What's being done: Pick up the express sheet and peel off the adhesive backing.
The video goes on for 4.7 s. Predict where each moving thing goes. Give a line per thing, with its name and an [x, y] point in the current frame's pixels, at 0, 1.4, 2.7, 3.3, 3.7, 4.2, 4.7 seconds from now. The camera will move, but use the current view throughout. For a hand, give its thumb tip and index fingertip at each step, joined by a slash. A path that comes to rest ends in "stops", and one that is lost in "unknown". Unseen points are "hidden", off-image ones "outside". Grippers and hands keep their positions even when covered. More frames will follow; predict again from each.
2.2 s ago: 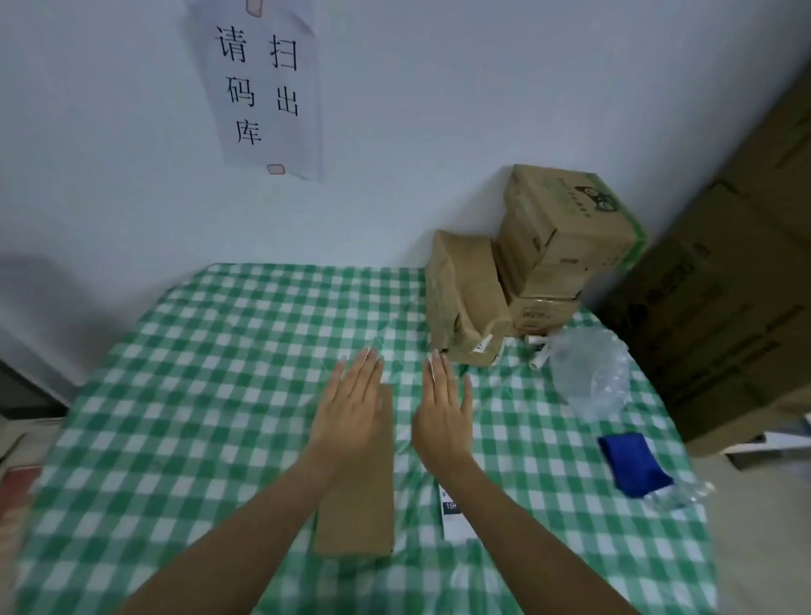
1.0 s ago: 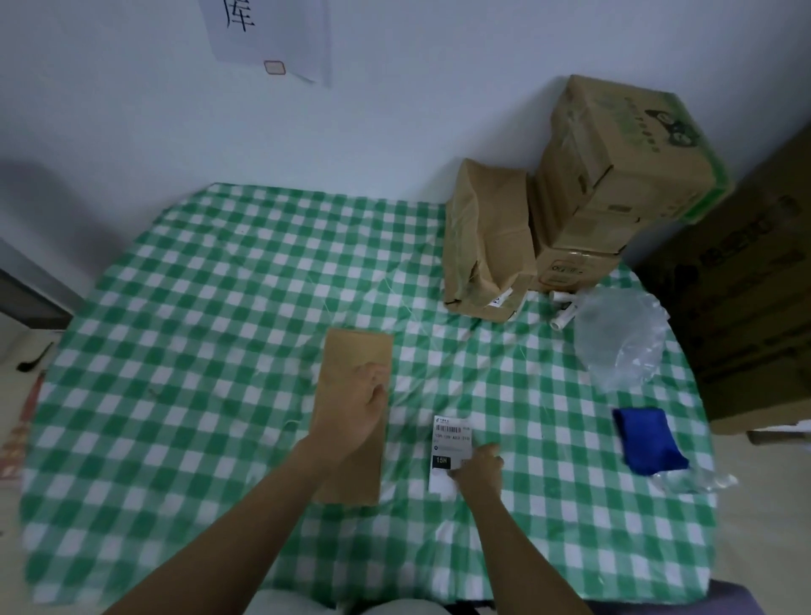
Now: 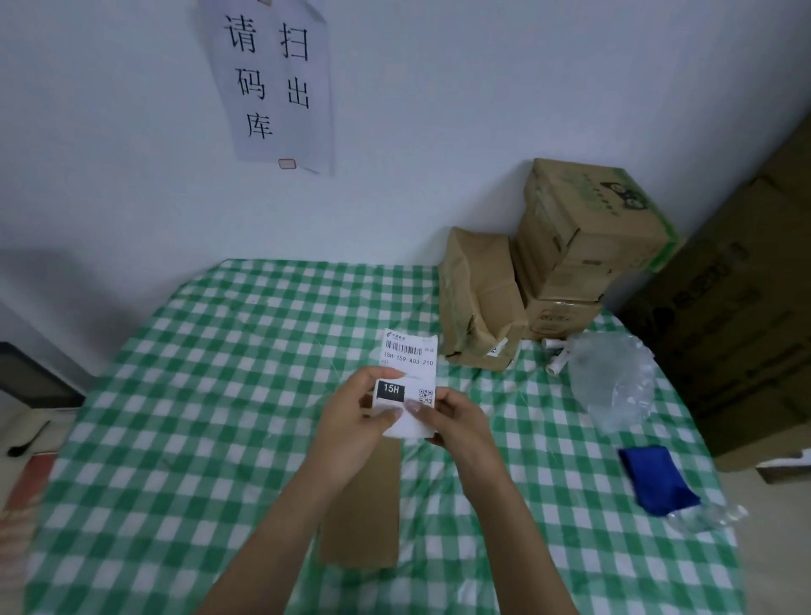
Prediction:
white printed shipping label: [405, 383] [392, 405] [389, 431] [384, 415] [376, 395] [380, 392] [381, 388]
left hand: [397, 412]/[398, 379] [407, 406]/[409, 369] [401, 401]/[401, 378] [367, 378]/[385, 383] [356, 375]/[383, 383] [374, 369]/[392, 380] [368, 373]/[378, 386]
right hand: [408, 403]/[411, 402] [425, 378]/[411, 397] [409, 388]/[393, 397] [405, 390]/[399, 403] [408, 392]/[406, 406] stops

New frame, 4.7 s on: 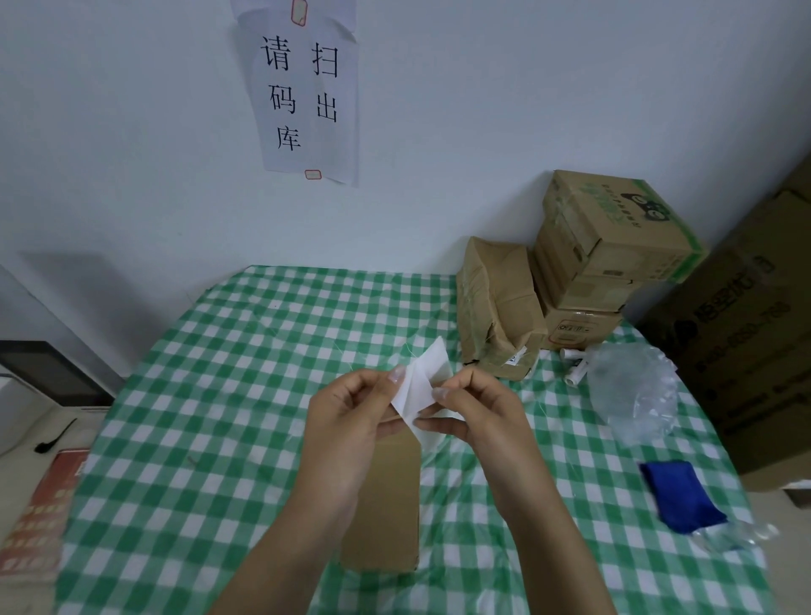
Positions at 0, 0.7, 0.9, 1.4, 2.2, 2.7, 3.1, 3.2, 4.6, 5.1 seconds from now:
white printed shipping label: [416, 387] [407, 399] [407, 420] [400, 408] [391, 393] [386, 391] [394, 408] [394, 407] [386, 379] [382, 374]
white label backing paper: [431, 401] [422, 399] [423, 422] [413, 428] [414, 415] [409, 412] [420, 421] [420, 426] [424, 404] [424, 400]
left hand: [400, 373]/[409, 386] [402, 381]/[410, 387] [407, 389]/[415, 400] [391, 388]/[396, 406] [369, 379]/[376, 393] [364, 376]/[371, 398] [379, 384]/[381, 410] [378, 383]/[381, 408] [352, 364]/[354, 383] [347, 359]/[349, 379]
right hand: [438, 393]/[436, 405] [428, 387]/[424, 394] [422, 389]/[428, 406] [422, 397]/[431, 416] [428, 396]/[438, 416] [400, 429]/[407, 412] [424, 394]/[430, 423] [426, 393]/[434, 423] [436, 387]/[446, 411] [438, 385]/[453, 411]

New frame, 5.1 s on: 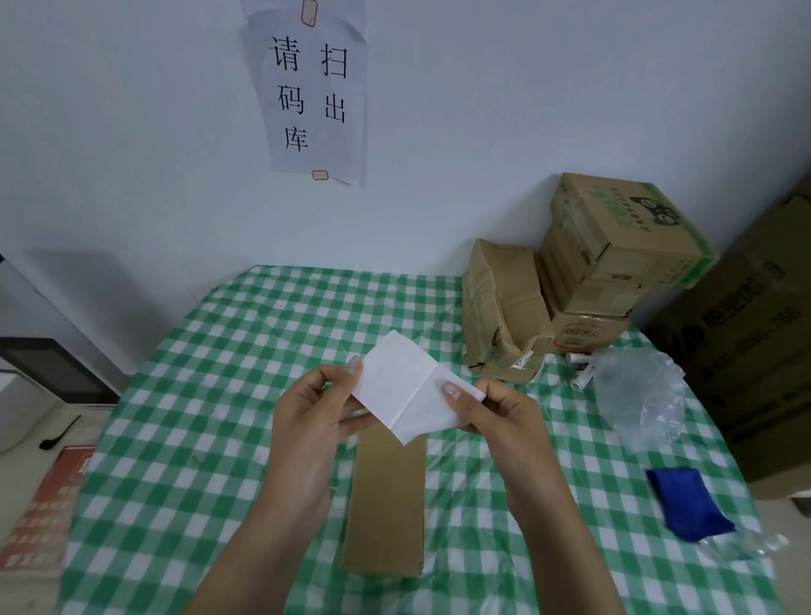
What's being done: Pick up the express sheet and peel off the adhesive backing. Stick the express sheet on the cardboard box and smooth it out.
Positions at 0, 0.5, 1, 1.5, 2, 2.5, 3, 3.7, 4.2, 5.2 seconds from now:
white printed shipping label: [392, 378] [388, 376] [384, 374] [379, 375] [371, 376] [368, 380] [370, 390] [376, 394] [279, 342] [307, 424]
white label backing paper: [433, 404] [432, 402] [430, 403] [428, 406] [427, 411] [432, 420] [440, 431] [449, 443] [502, 490] [482, 516]
left hand: [356, 362]/[359, 383] [351, 360]/[354, 381] [345, 360]/[348, 378] [339, 360]/[341, 382] [328, 359]/[332, 379] [324, 362]/[331, 382] [319, 369]/[327, 391] [322, 371]/[330, 393] [239, 338]/[251, 359] [280, 413]/[292, 431]
right hand: [448, 390]/[463, 417] [447, 389]/[464, 417] [446, 391]/[461, 417] [443, 394]/[457, 419] [445, 401]/[463, 426] [455, 414]/[467, 440] [458, 426]/[472, 451] [468, 441]/[485, 465] [512, 467]/[514, 479] [475, 467]/[482, 452]

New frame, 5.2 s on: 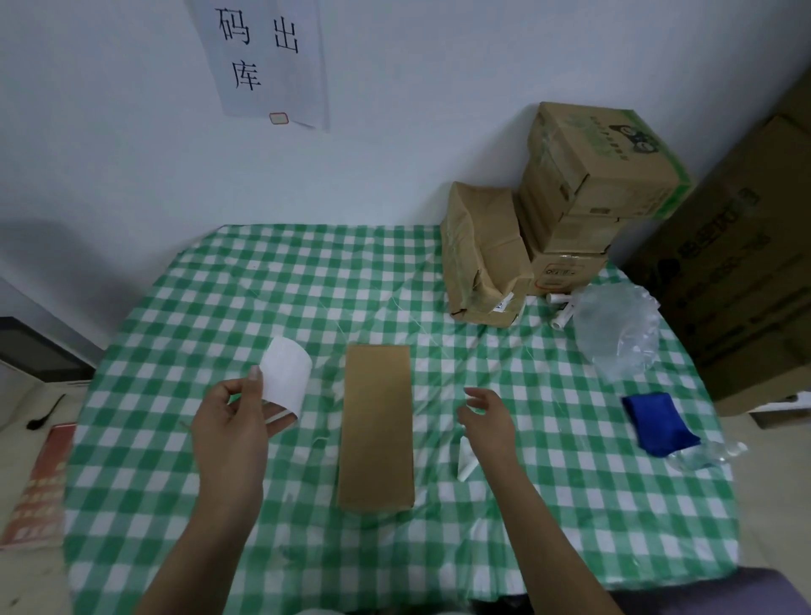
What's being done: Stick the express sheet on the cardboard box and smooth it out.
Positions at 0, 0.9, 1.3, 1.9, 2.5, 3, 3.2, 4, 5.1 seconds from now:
white printed shipping label: [284, 375] [333, 390] [350, 384] [365, 413] [365, 446] [371, 415] stops
left hand: [254, 366]/[269, 383] [321, 377]/[337, 389] [329, 388]/[334, 389] [334, 434]/[333, 425] [347, 449]/[338, 445] [361, 413]/[346, 414] [361, 411]/[346, 412] [363, 412]/[347, 413] [369, 410]/[350, 410]
right hand: [459, 406]/[465, 391] [337, 413]/[345, 411] [364, 401]/[370, 405] [381, 411]/[389, 417] [380, 439]/[396, 440] [384, 405]/[397, 408] stops

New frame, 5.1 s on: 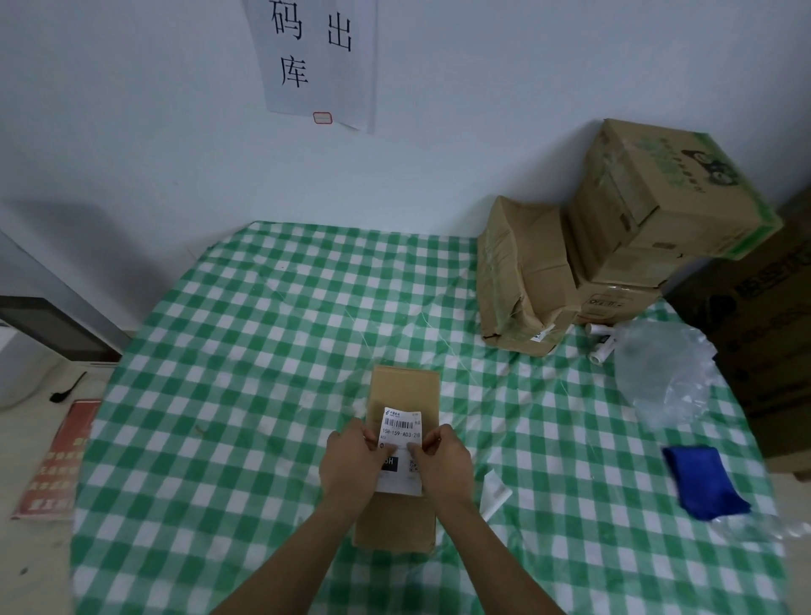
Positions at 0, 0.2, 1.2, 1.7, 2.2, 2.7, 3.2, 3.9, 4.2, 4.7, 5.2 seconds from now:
left hand: [394, 442]/[373, 441] [400, 439]/[371, 438] [403, 461]/[368, 454] [402, 460]/[368, 451] [393, 451]/[367, 459] [394, 453]/[367, 461] [401, 435]/[371, 447] [404, 410]/[372, 447] [407, 415]/[370, 449] [409, 412]/[370, 448] [402, 411]/[368, 449]
right hand: [411, 444]/[424, 446] [409, 444]/[428, 440] [397, 447]/[431, 436] [395, 450]/[431, 437] [397, 453]/[430, 437] [396, 466]/[427, 442] [396, 462]/[434, 433] [406, 429]/[435, 426] [407, 426]/[436, 425] [413, 413]/[441, 419] [413, 413]/[439, 421]

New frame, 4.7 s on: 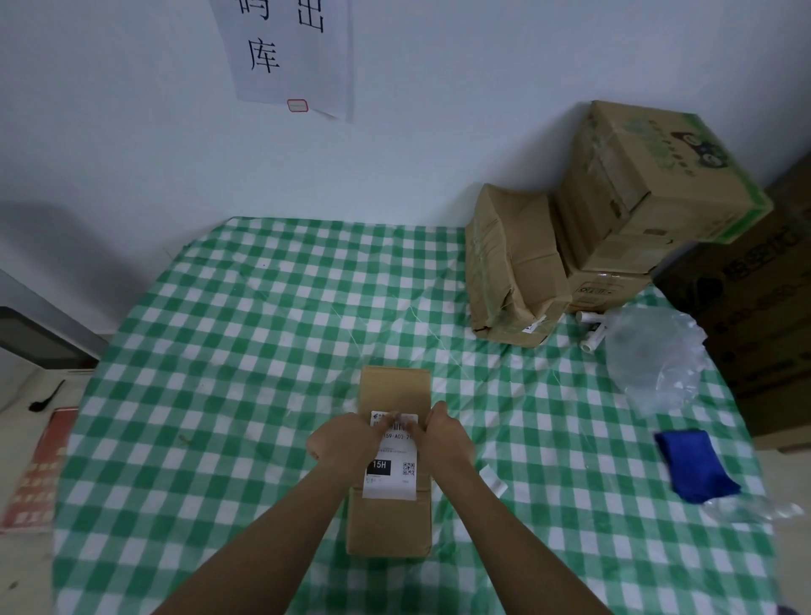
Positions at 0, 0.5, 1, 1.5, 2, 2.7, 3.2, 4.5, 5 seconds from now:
left hand: [399, 413]/[361, 452] [393, 413]/[359, 453] [382, 407]/[358, 452] [385, 413]/[359, 458] [394, 428]/[363, 462] [383, 439]/[356, 461] [378, 443]/[354, 464] [394, 495]/[349, 480] [395, 500]/[349, 484]
right hand: [404, 414]/[433, 418] [405, 413]/[432, 419] [409, 409]/[431, 419] [402, 414]/[429, 422] [387, 431]/[428, 428] [388, 444]/[427, 431] [388, 448]/[425, 431] [388, 475]/[429, 435] [388, 479]/[427, 437]

